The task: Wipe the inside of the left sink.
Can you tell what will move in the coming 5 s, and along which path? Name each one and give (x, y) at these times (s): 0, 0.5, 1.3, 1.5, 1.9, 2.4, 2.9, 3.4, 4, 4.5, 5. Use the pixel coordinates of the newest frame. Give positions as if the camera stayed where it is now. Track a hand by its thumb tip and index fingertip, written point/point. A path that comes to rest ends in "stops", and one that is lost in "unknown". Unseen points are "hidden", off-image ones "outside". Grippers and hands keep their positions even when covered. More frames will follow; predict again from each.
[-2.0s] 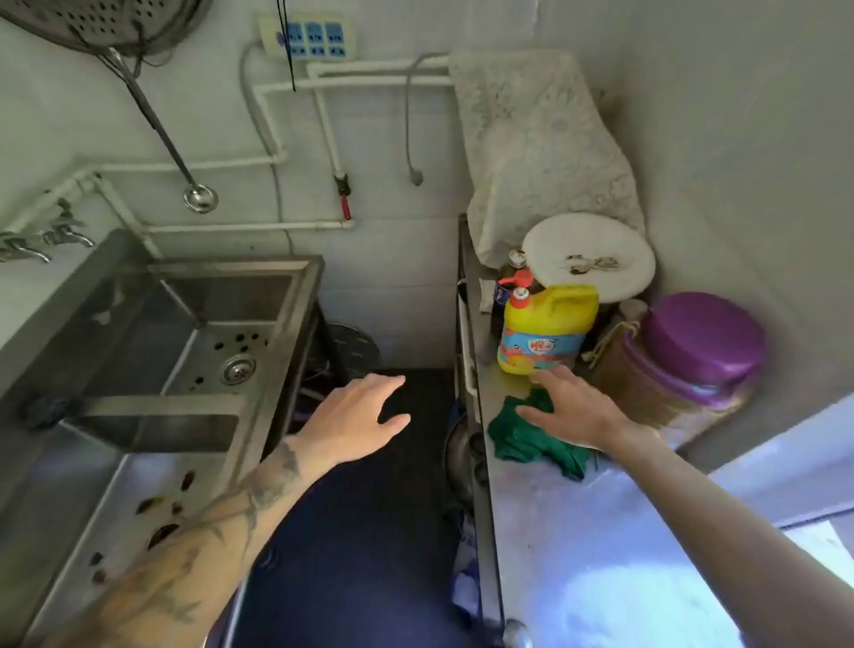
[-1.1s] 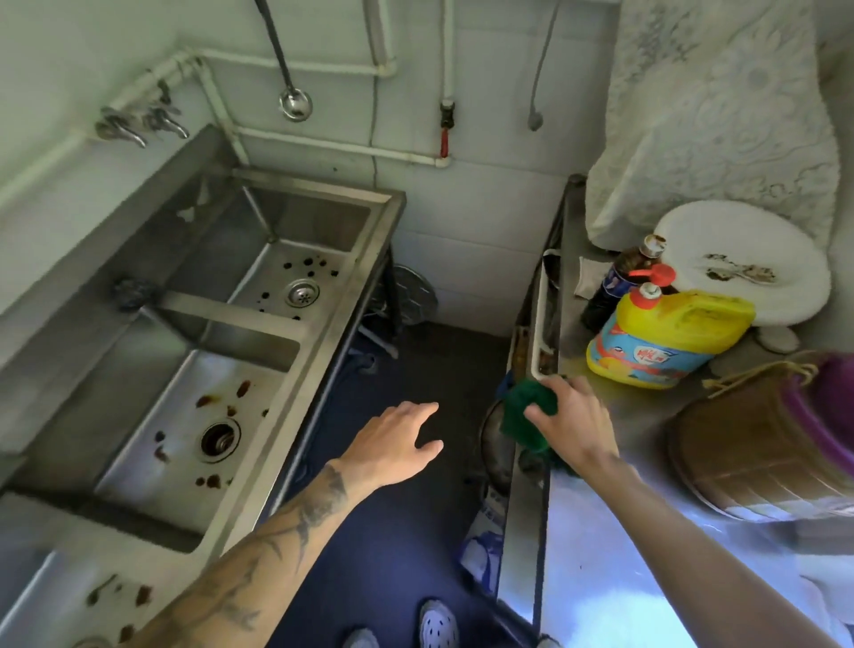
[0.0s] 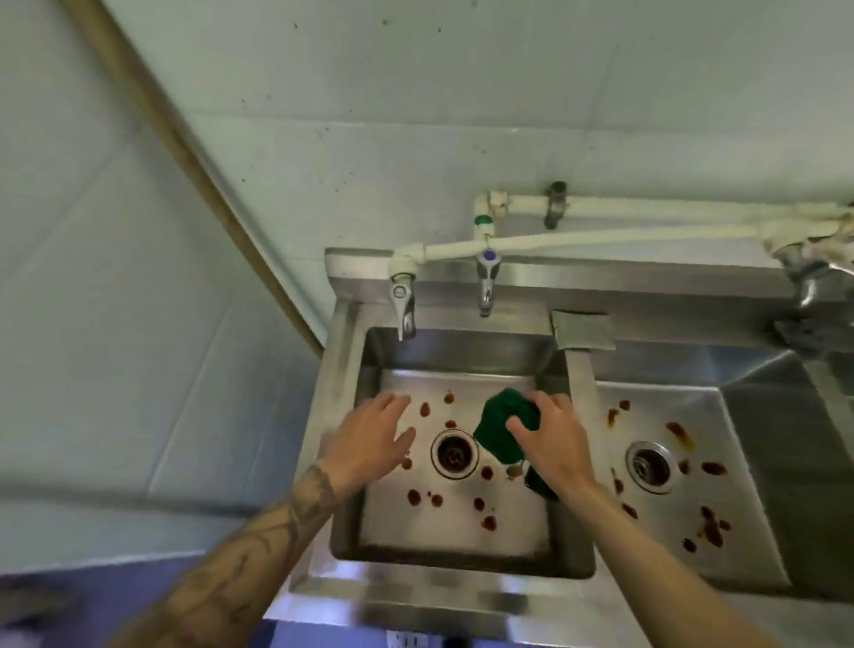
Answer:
green cloth: (511, 429) (409, 393) (420, 399) (419, 402) (409, 403) (405, 418) (432, 408) (421, 408) (406, 439) (430, 417) (407, 417)
left hand: (415, 429)/(409, 395) (359, 405)/(346, 376) stops
right hand: (510, 417)/(520, 400) (409, 386)/(418, 373) (415, 393)/(428, 383) (402, 389)/(418, 386) (395, 394)/(409, 391) (391, 416)/(397, 406) (423, 402)/(434, 396) (413, 396)/(424, 399) (391, 440)/(396, 427) (423, 410)/(433, 406) (395, 408)/(407, 405)

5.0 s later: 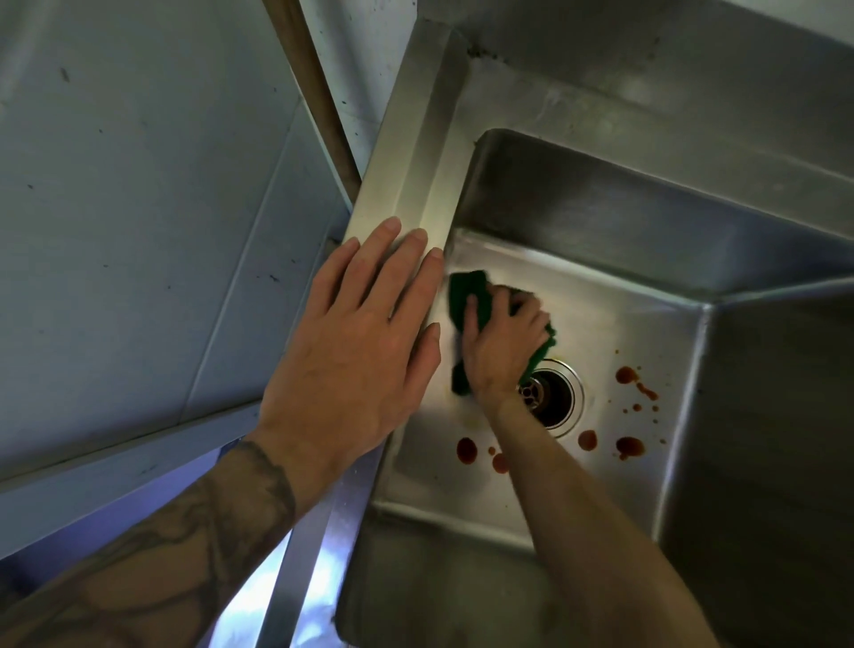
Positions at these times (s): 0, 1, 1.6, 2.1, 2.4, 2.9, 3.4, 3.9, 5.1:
green cloth: (488, 323) (462, 403) (492, 350) (483, 363) (445, 438) (446, 462) (456, 440) (479, 409) (476, 481)
left hand: (431, 319)/(420, 246) (428, 317)/(418, 245) (428, 312)/(418, 243) (428, 311)/(418, 242) (434, 317)/(416, 252) (401, 465)/(375, 387) (398, 460)/(373, 383) (397, 456)/(372, 381) (405, 461)/(374, 381)
right hand: (473, 304)/(491, 301) (432, 402)/(440, 377) (477, 339)/(488, 321) (466, 350)/(479, 333) (426, 445)/(423, 416) (418, 483)/(407, 454) (432, 447)/(429, 418) (465, 405)/(473, 381) (460, 493)/(451, 462)

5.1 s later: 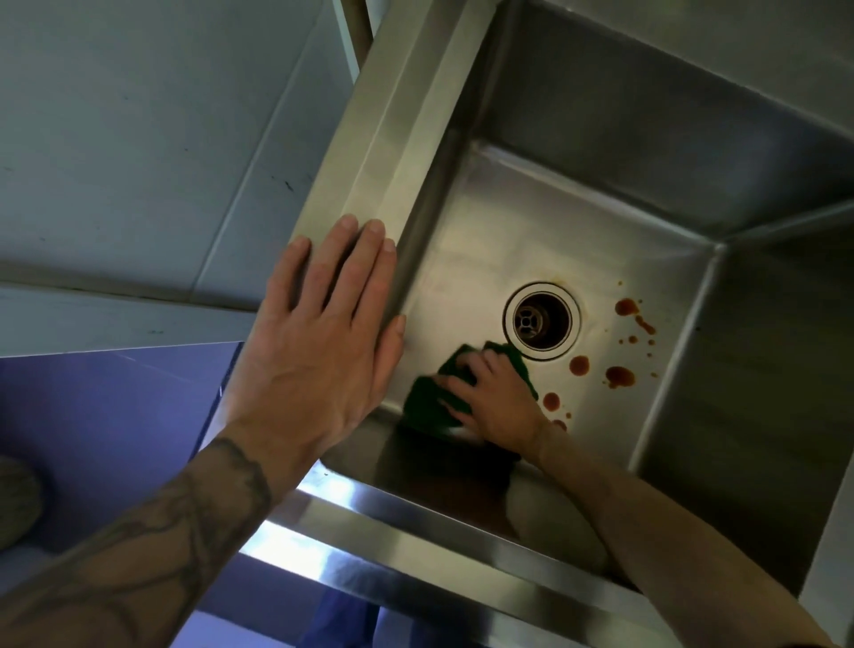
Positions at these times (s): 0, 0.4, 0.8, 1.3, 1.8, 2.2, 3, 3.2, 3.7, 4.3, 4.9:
green cloth: (464, 393) (478, 405) (493, 416) (534, 392) (553, 378) (563, 376) (583, 379) (566, 407) (577, 419) (601, 402) (596, 406)
right hand: (448, 403)/(443, 373) (466, 420)/(457, 389) (480, 438)/(471, 404) (514, 393)/(519, 364) (537, 376)/(551, 352) (547, 369)/(565, 348) (570, 367)/(590, 354) (555, 407)/(572, 386) (568, 418)/(582, 395) (603, 385)/(625, 370) (602, 393)/(629, 379)

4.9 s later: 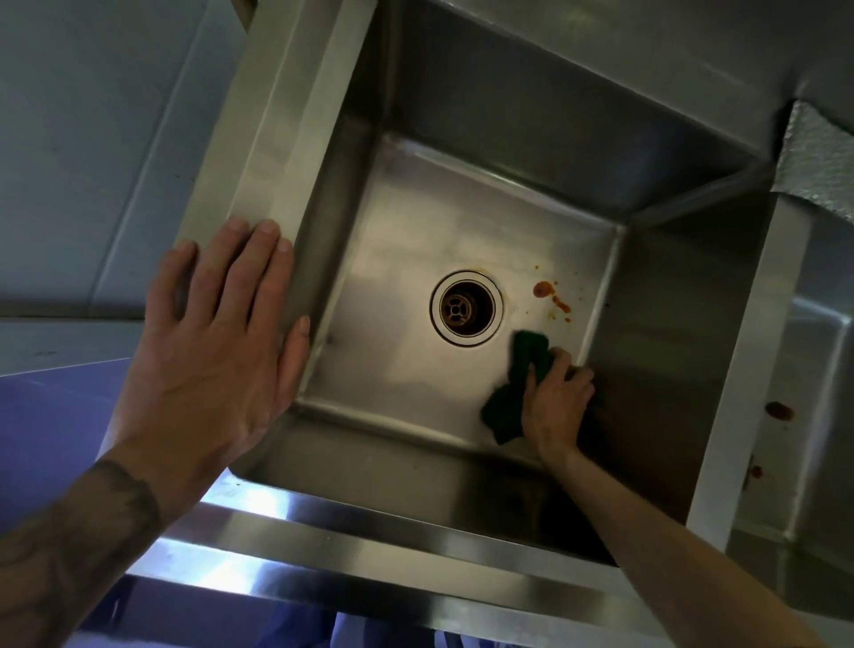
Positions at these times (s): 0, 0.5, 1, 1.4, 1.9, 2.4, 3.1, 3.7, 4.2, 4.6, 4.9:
green cloth: (524, 385) (518, 398) (526, 361) (520, 319) (540, 301) (529, 264) (430, 297) (513, 290) (486, 286) (478, 320) (505, 319)
right hand: (528, 372)/(552, 356) (523, 380)/(542, 364) (525, 330)/(549, 320) (512, 292)/(529, 277) (543, 270)/(556, 256) (536, 231)/(552, 220) (414, 307)/(411, 283) (520, 276)/(546, 271) (482, 284)/(500, 263) (455, 342)/(491, 315) (508, 335)/(538, 319)

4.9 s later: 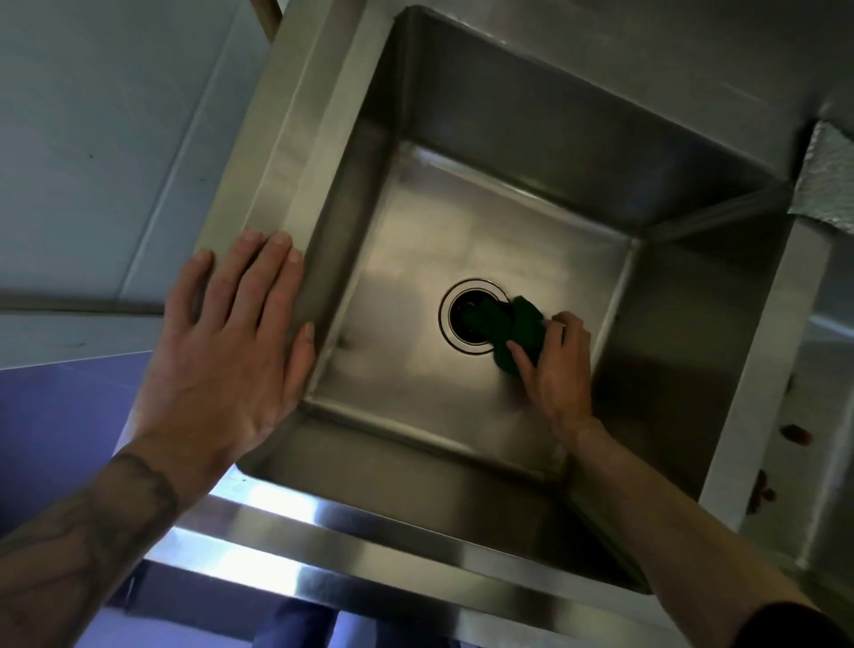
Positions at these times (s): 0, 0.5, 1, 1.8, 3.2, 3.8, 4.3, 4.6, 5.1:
green cloth: (512, 329) (481, 422) (436, 285) (390, 159) (391, 165) (376, 149) (362, 188) (352, 213) (342, 248)
left hand: (299, 318)/(277, 246) (303, 320)/(279, 244) (308, 211)/(299, 170) (313, 204)/(307, 150) (311, 203)/(305, 152) (310, 204)/(307, 152) (309, 195)/(305, 151) (306, 192)/(305, 149) (307, 188)/(304, 147)
right hand: (515, 345)/(546, 330) (487, 446)/(511, 407) (438, 285)/(469, 277) (405, 133)/(405, 125) (390, 130)/(395, 137) (375, 134)/(378, 120) (363, 176)/(363, 161) (353, 199)/(357, 189) (344, 238)/(346, 226)

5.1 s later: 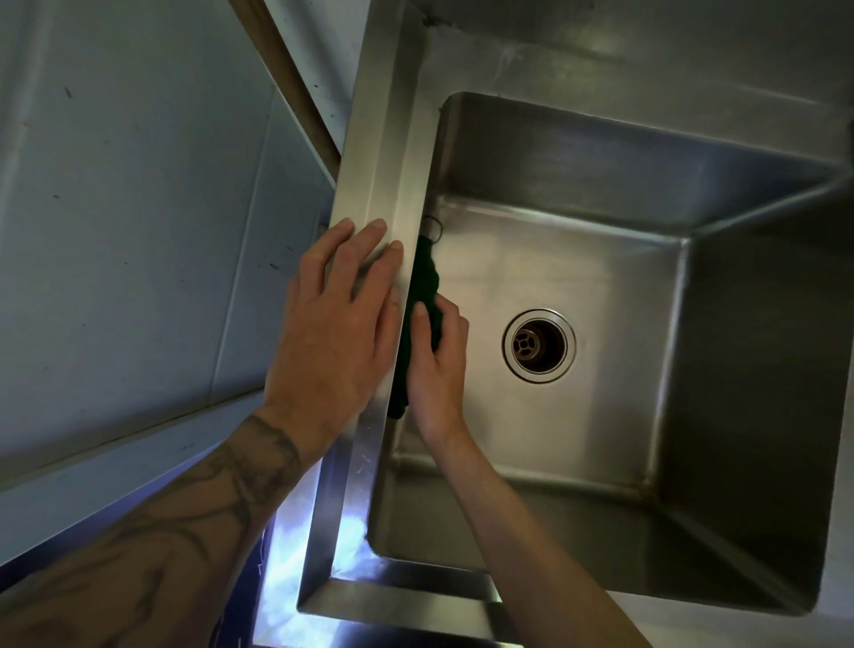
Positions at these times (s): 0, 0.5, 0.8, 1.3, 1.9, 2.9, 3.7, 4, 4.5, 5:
green cloth: (416, 318) (409, 347) (408, 381) (401, 422) (426, 286) (442, 428) (424, 496) (431, 480) (451, 521) (503, 530)
left hand: (393, 283)/(379, 242) (395, 284)/(380, 242) (395, 284)/(381, 245) (392, 286)/(381, 246) (392, 283)/(383, 248) (336, 449)/(313, 403) (328, 543)/(288, 498) (337, 554)/(288, 512) (389, 568)/(326, 560) (399, 565)/(339, 552)
right hand: (418, 309)/(415, 296) (416, 326)/(413, 319) (409, 368)/(403, 350) (402, 399)/(403, 387) (431, 264)/(429, 265) (430, 412)/(425, 411) (411, 500)/(405, 496) (415, 486)/(412, 472) (444, 521)/(430, 510) (497, 528)/(481, 520)

